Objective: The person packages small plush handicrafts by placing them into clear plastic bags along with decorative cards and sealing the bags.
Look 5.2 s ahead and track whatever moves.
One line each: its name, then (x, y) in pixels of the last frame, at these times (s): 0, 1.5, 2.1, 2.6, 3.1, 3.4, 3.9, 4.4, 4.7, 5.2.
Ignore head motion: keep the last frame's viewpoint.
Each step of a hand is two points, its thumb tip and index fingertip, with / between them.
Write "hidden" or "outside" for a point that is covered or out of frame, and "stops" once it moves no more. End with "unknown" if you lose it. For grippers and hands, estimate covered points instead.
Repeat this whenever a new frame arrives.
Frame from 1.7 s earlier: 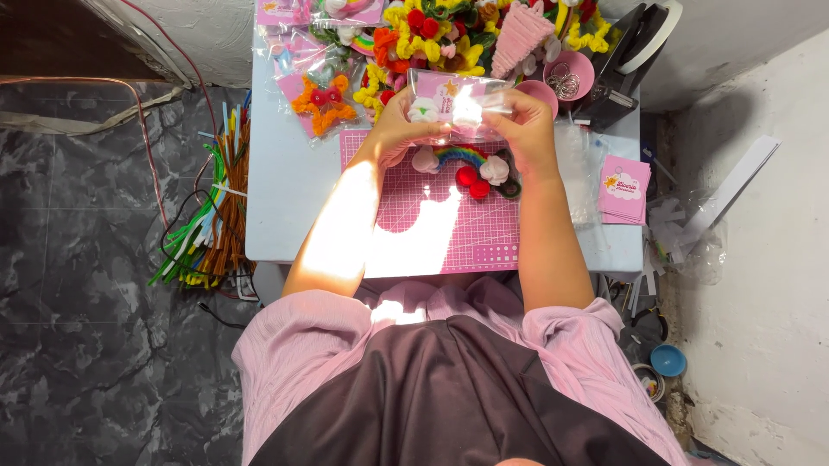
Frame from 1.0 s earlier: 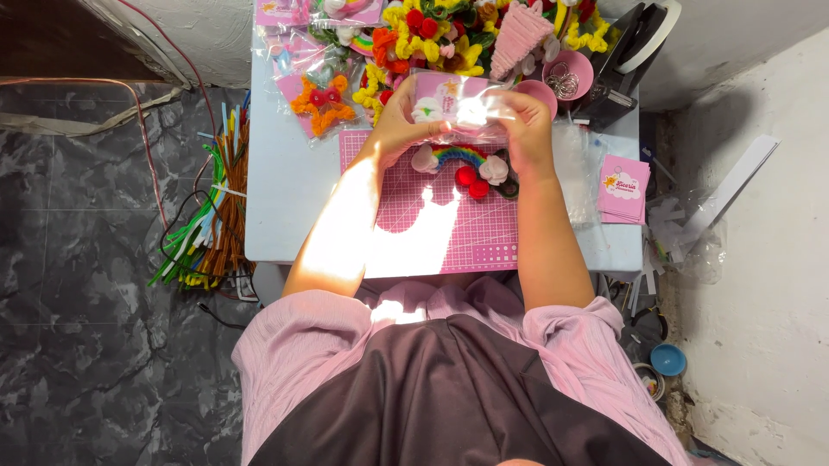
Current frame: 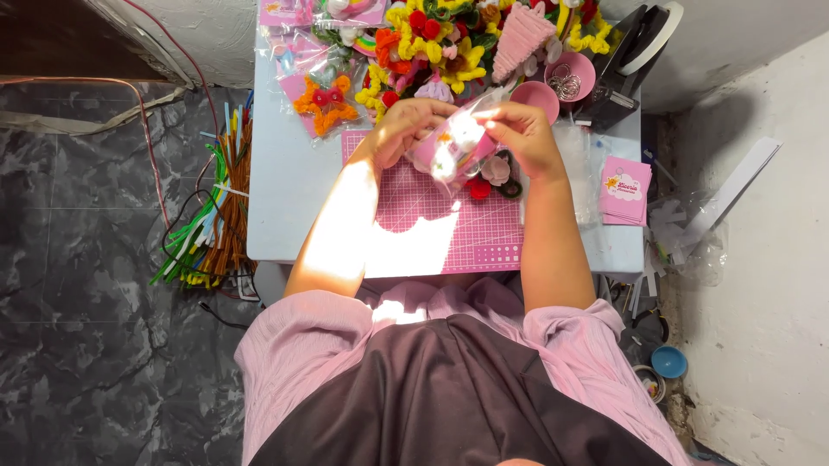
bagged rainbow plush with pink card: (453, 145) (452, 144) (451, 143) (449, 141) (449, 142) (449, 137) (459, 120) (462, 122) (460, 128) (458, 131)
left hand: (430, 108)/(459, 108) (447, 104)/(446, 103) (442, 102)/(438, 92) (435, 98)/(431, 92) (437, 99)/(423, 78) (435, 90)/(414, 69) (441, 97)/(438, 100) (439, 95)/(437, 104) (441, 100)/(433, 114) (433, 110)/(424, 120)
right hand: (484, 123)/(485, 119) (480, 115)/(478, 108) (480, 113)/(491, 85) (489, 105)/(491, 101) (492, 104)/(504, 102) (495, 100)/(503, 73) (511, 102)/(507, 101) (505, 99)/(503, 103) (499, 111)/(498, 99) (498, 121)/(480, 123)

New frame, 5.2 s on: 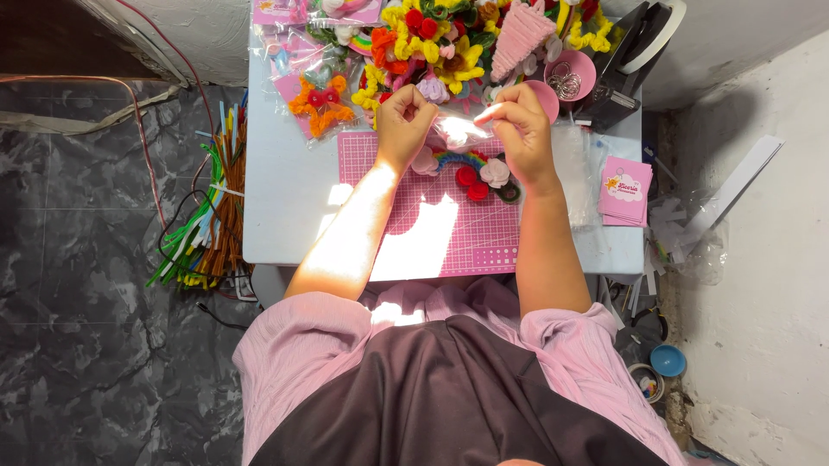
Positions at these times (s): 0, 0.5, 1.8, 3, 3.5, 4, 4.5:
bagged rainbow plush with pink card: (456, 131) (453, 127) (464, 101) (458, 91) (454, 87) stops
left hand: (431, 109)/(421, 120) (431, 109)/(420, 119) (449, 135)/(454, 83) (453, 122)/(452, 77) (450, 121)/(446, 73) stops
right hand: (497, 121)/(477, 123) (452, 144)/(465, 117) (464, 131)/(472, 128) (479, 117)/(497, 93) (638, 87)/(628, 97) (653, 81)/(639, 91) (619, 105)/(614, 110)

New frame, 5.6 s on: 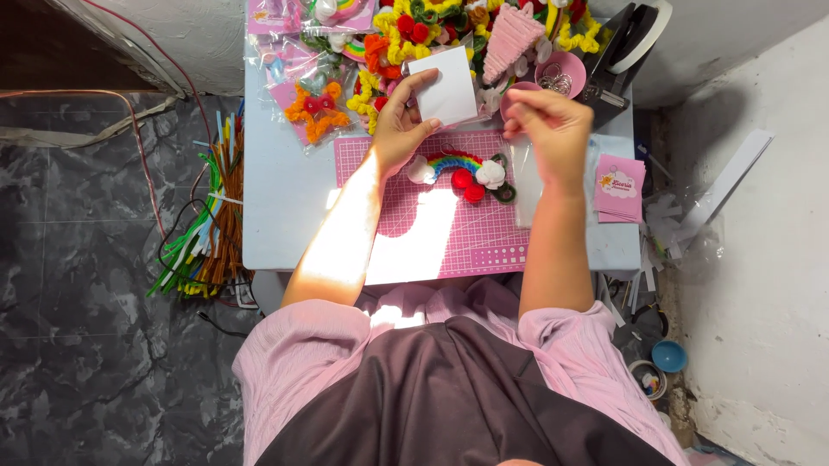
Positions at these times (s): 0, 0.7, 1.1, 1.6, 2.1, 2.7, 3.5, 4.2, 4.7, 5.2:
bagged rainbow plush with pink card: (443, 85) (444, 87) (451, 87) (445, 89) (453, 118) (450, 131) (437, 122) (442, 121) (426, 139) (433, 157)
left hand: (442, 122)/(434, 75) (441, 119)/(440, 76) (440, 122)/(450, 84) (444, 122)/(438, 76) (443, 135)/(451, 94) (427, 104)/(426, 89) (407, 87)/(412, 86) (452, 132)/(429, 72) (421, 102)/(425, 90) (422, 99)/(429, 104)
right hand: (510, 106)/(513, 92) (457, 125)/(478, 99) (458, 120)/(484, 99) (458, 111)/(510, 73) (450, 135)/(475, 91) (459, 144)/(460, 118) (459, 166)/(462, 140) (464, 133)/(467, 117) (464, 135)/(462, 121) (470, 128)/(472, 109)

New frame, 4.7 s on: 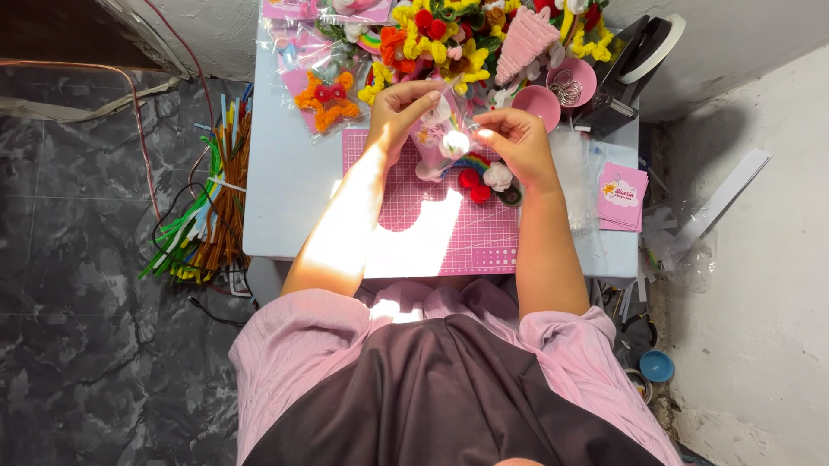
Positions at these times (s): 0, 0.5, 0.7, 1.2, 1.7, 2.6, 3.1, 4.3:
bagged rainbow plush with pink card: (442, 133) (446, 152) (443, 146) (464, 104) (435, 81) (311, 172) stops
left hand: (437, 97)/(441, 86) (437, 95)/(444, 100) (428, 84)/(439, 95) (449, 119)/(447, 76) (421, 75)/(419, 50) (288, 159)/(273, 145) (358, 107)/(345, 80) (429, 73)/(432, 68)
right hand: (476, 133)/(475, 119) (482, 127)/(486, 108) (486, 130)/(490, 105) (513, 106)/(509, 106) (520, 101)/(513, 108) (552, 97)/(542, 101) (558, 94)/(546, 100) (549, 184)/(566, 172)

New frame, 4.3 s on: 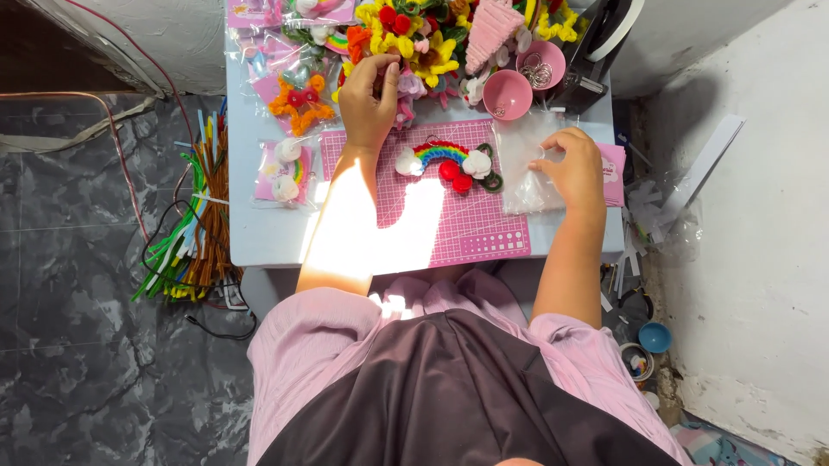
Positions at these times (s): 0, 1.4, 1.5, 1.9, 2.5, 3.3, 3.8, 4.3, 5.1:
clear plastic bag: (531, 166) (444, 149) (443, 152) (445, 149) (446, 154) (450, 152) (445, 160) (445, 157) (457, 156)
left hand: (395, 66)/(398, 60) (450, 109)/(449, 104) (450, 109)/(446, 108) (451, 117)/(444, 104) (450, 117)/(444, 105) (452, 116)/(447, 102) (463, 128)/(459, 111) (460, 121)/(456, 105) (461, 117)/(456, 98)
right hand: (528, 166)/(542, 152) (475, 112)/(491, 95) (474, 111)/(486, 96) (474, 114)/(482, 99) (501, 111)/(486, 107) (532, 108)/(510, 102) unknown

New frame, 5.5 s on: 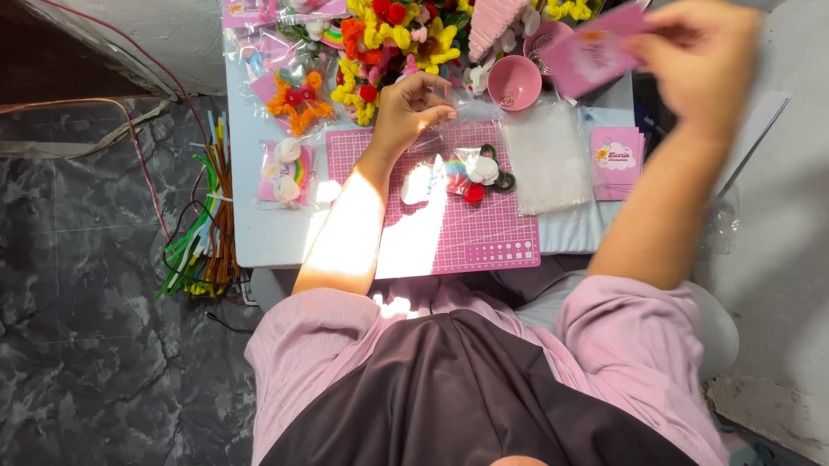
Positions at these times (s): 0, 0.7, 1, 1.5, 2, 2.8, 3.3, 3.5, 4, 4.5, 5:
clear plastic bag: (453, 153) (453, 146) (451, 144) (451, 100) (447, 90) (447, 92) (446, 92) (450, 89) (393, 58) (362, 46) (381, 48)
pink logo card: (596, 52) (491, 68) (473, 92) (491, 68) (473, 85) (459, 91) (454, 92) (458, 89) (396, 55) (360, 43) (381, 47)
pink and lilac plush flower: hidden hidden hidden hidden hidden hidden hidden hidden (411, 101) (411, 101) (434, 137)
left hand: (456, 109)/(449, 90) (454, 104)/(447, 82) (454, 105)/(446, 88) (357, 64)/(443, 62) (436, 89)/(435, 61) (445, 98)/(436, 71) (448, 103)/(448, 77) (441, 98)/(450, 77) (400, 69)/(395, 48) (363, 54)/(349, 39) (383, 61)/(365, 35)
right hand: (630, 39)/(637, 23) (519, 55)/(522, 40) (492, 75)/(494, 65) (515, 62)/(526, 53) (490, 86)/(487, 69) (483, 87)/(490, 79) (476, 91)/(481, 90) (480, 89)/(486, 85) (499, 62)/(500, 56) (446, 99)/(427, 77) (461, 129)/(414, 113)

